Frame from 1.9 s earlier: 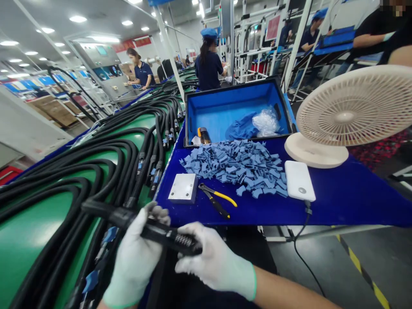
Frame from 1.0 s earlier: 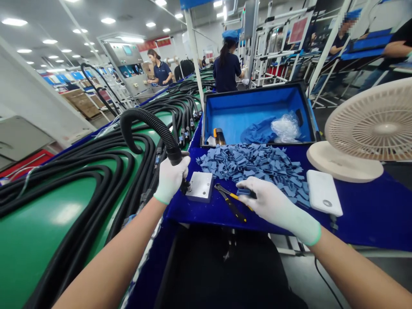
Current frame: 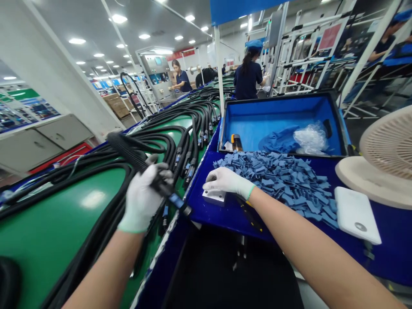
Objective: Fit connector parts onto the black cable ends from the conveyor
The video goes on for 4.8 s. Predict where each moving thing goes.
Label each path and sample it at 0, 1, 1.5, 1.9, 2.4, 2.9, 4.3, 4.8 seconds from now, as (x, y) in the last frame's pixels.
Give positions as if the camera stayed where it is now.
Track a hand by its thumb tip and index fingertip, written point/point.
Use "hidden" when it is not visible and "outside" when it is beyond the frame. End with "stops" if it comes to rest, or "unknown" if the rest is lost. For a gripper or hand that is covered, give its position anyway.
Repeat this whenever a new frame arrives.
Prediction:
black corrugated cable with connector: (171, 197) outside outside hidden hidden hidden hidden hidden
black corrugated cable with connector: hidden outside (77, 250) (158, 225) (158, 244) (152, 228) (162, 221) (166, 220)
yellow and black pliers: (250, 214) (250, 214) (250, 214) (250, 214) (245, 205) (218, 216) (226, 210) (282, 208)
small blue plastic clip: (176, 223) outside outside hidden hidden hidden hidden hidden
right hand: (205, 189)/(208, 188) (206, 188)/(206, 187) outside/(142, 250) (200, 264)/(188, 244) (246, 216)/(250, 213) (237, 235)/(218, 229) (228, 221)/(226, 222) (235, 235)/(231, 209)

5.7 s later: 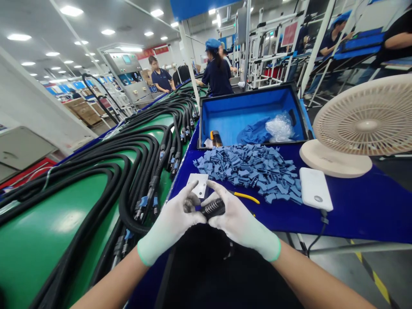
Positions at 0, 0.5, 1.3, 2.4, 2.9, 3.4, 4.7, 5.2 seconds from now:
black corrugated cable with connector: (151, 232) (150, 238) (148, 236) hidden (158, 156) (168, 158) outside outside
small blue plastic clip: hidden hidden hidden hidden (236, 176) (199, 180) outside outside
left hand: (201, 215)/(199, 181) (207, 221)/(213, 199) (205, 221)/(212, 205) unknown
right hand: (214, 222)/(207, 181) (216, 228)/(209, 188) (223, 209)/(218, 209) (214, 212)/(212, 204) (234, 175)/(237, 177) (198, 184)/(194, 184) (187, 187)/(188, 186) (188, 188)/(187, 185)

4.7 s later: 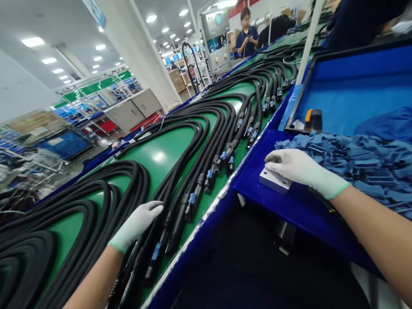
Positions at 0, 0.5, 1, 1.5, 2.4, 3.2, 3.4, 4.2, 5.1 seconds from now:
black corrugated cable with connector: hidden (136, 245) (123, 214) (214, 179) (233, 186) (249, 177) (248, 177) (249, 179) (240, 193)
yellow and black pliers: (359, 213) (359, 213) (359, 213) (359, 213) (328, 203) (300, 194) (300, 191) (349, 212) (349, 212)
left hand: (163, 208)/(163, 205) (151, 231)/(151, 220) (137, 188)/(134, 189) (201, 159)/(202, 159) (277, 186)/(271, 177) (304, 169)/(308, 172) (312, 170)/(307, 165) (317, 173)/(307, 164) (300, 210)/(304, 168)
right hand: (269, 164)/(267, 163) (271, 165)/(267, 162) (272, 165)/(268, 162) (245, 233)/(232, 209) (344, 219)/(330, 215) (327, 220)/(316, 215) (317, 209)/(315, 213) (331, 230)/(322, 194) (318, 231)/(314, 184)

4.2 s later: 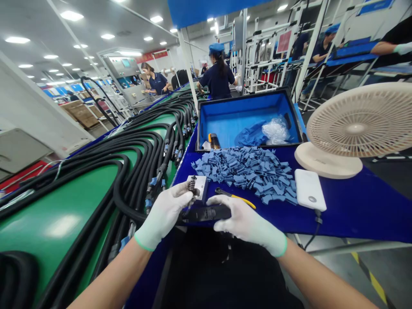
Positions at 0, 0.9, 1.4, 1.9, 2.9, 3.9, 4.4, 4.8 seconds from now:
black corrugated cable with connector: (145, 220) (140, 237) (143, 214) (153, 192) (169, 158) outside outside hidden
black corrugated cable with connector: hidden hidden hidden hidden hidden hidden outside (123, 234)
small blue plastic clip: hidden hidden hidden (237, 176) (185, 180) outside outside hidden
left hand: (195, 191)/(197, 183) (202, 220)/(201, 185) (165, 209)/(171, 206) unknown
right hand: (218, 224)/(209, 201) (208, 231)/(200, 197) (198, 242)/(197, 224) (239, 180)/(240, 177) (188, 185)/(192, 187) (184, 190)/(185, 189) (180, 194)/(179, 193) (151, 267)/(141, 248)

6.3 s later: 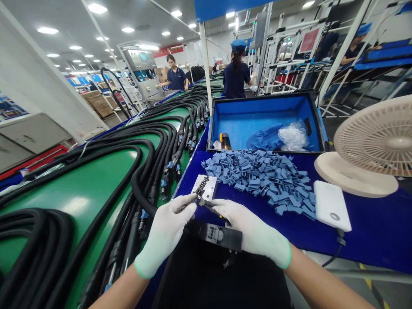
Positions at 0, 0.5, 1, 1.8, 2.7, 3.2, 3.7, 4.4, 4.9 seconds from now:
black corrugated cable with connector: (158, 215) (158, 209) (163, 205) (170, 207) (168, 205) (177, 155) (161, 160) (140, 168) (85, 287)
yellow and black pliers: (216, 209) (217, 212) (221, 206) (253, 208) (253, 208) (253, 208) hidden hidden hidden
small blue plastic clip: hidden hidden hidden hidden hidden (235, 180) (210, 183) (159, 198) outside
left hand: (196, 204)/(197, 196) (196, 195)/(202, 189) (207, 189)/(207, 182) (211, 206)/(218, 196) (187, 203)/(193, 204) (192, 158)/(190, 156) unknown
right hand: (213, 235)/(198, 214) (229, 223)/(214, 219) (219, 216)/(221, 213) (223, 225)/(219, 206) (209, 233)/(213, 216) (239, 189)/(234, 181) (210, 188)/(211, 191) (192, 184)/(197, 187) (197, 187)/(197, 188)

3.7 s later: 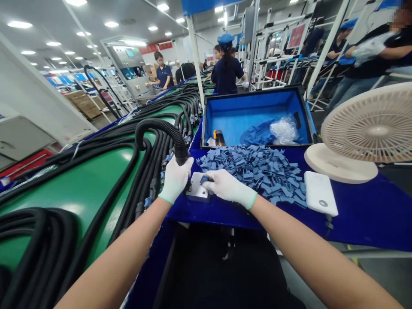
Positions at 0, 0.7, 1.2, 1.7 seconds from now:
black corrugated cable with connector: (154, 159) (131, 169) (81, 293) (79, 301)
small blue plastic clip: (205, 179) (153, 197) outside outside
right hand: (205, 184)/(206, 187) (187, 182)/(192, 184) (192, 185)/(192, 185) (183, 200)/(179, 189)

